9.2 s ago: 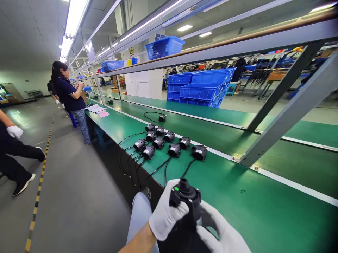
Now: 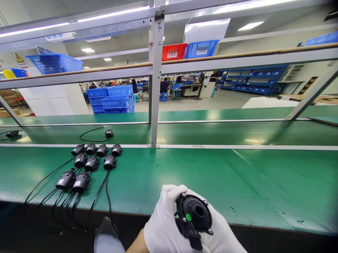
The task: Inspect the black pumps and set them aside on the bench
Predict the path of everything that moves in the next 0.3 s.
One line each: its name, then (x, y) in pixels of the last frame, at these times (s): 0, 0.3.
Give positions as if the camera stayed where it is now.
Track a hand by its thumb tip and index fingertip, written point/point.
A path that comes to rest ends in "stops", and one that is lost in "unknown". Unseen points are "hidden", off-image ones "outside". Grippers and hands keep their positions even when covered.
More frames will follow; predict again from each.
left hand: outside/(185, 189) (170, 210)/(171, 181)
right hand: (180, 216)/(179, 190) (188, 217)/(183, 192)

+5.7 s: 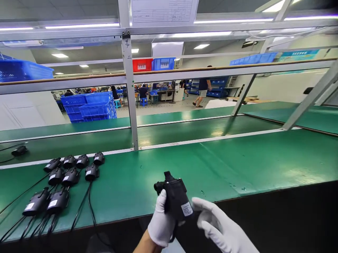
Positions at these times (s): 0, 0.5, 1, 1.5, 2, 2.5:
black pump with cable: (176, 198) (158, 221) (152, 203) (153, 183) (121, 129) (125, 139)
left hand: (165, 188)/(181, 191) (171, 246)/(142, 198) unknown
right hand: (195, 223)/(187, 207) (152, 238)/(146, 207) (149, 216)/(139, 192) (146, 188)/(143, 176) (116, 133)/(122, 132) (121, 139)/(124, 138)

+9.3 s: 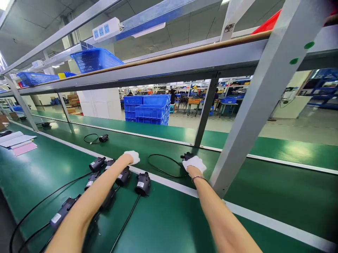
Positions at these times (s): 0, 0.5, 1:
black pump with cable: (187, 158) (173, 171) (173, 171)
black pump with cable: (143, 183) (139, 183) outside
left hand: (144, 160)/(141, 158) (102, 252)/(111, 231) outside
right hand: (185, 157)/(190, 158) (135, 184)/(138, 173) unknown

